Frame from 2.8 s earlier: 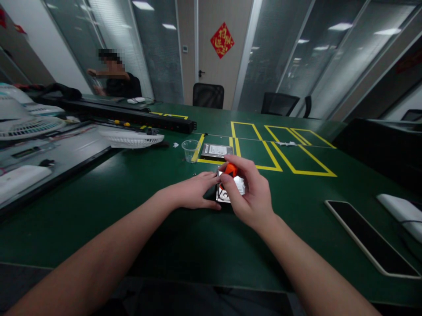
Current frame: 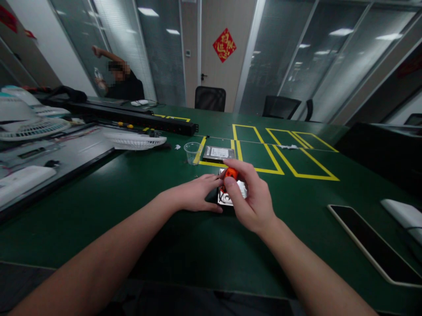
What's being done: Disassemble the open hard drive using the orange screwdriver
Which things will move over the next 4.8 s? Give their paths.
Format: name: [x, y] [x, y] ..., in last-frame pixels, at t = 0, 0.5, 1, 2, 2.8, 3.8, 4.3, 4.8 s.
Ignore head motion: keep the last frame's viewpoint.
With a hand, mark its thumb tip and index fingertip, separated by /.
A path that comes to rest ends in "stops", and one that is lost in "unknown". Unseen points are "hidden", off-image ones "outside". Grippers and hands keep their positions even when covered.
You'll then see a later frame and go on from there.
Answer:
right hand: [225, 181]/[217, 162] [225, 180]/[217, 161] [221, 183]/[215, 164] [229, 179]/[217, 162] [224, 178]/[224, 162] [233, 175]/[221, 163] [227, 177]/[225, 166] [237, 178]/[219, 160]

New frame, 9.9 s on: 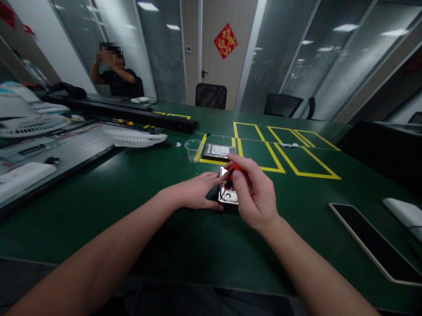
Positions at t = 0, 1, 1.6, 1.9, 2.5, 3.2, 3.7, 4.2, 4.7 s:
right hand: [234, 175]/[222, 157] [232, 175]/[223, 162] [233, 176]/[221, 159] [226, 179]/[217, 164] stops

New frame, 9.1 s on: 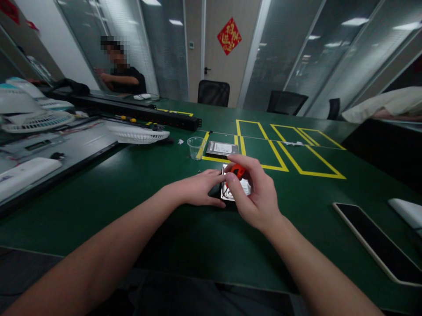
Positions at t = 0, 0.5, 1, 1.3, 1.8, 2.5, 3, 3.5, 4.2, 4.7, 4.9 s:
right hand: [227, 176]/[222, 160] [236, 174]/[222, 155] [229, 174]/[223, 161] [229, 174]/[221, 154] [238, 171]/[225, 153] [242, 172]/[226, 153] [232, 172]/[226, 158] [228, 174]/[225, 158] [235, 172]/[227, 158] [232, 173]/[228, 161] [242, 173]/[227, 161]

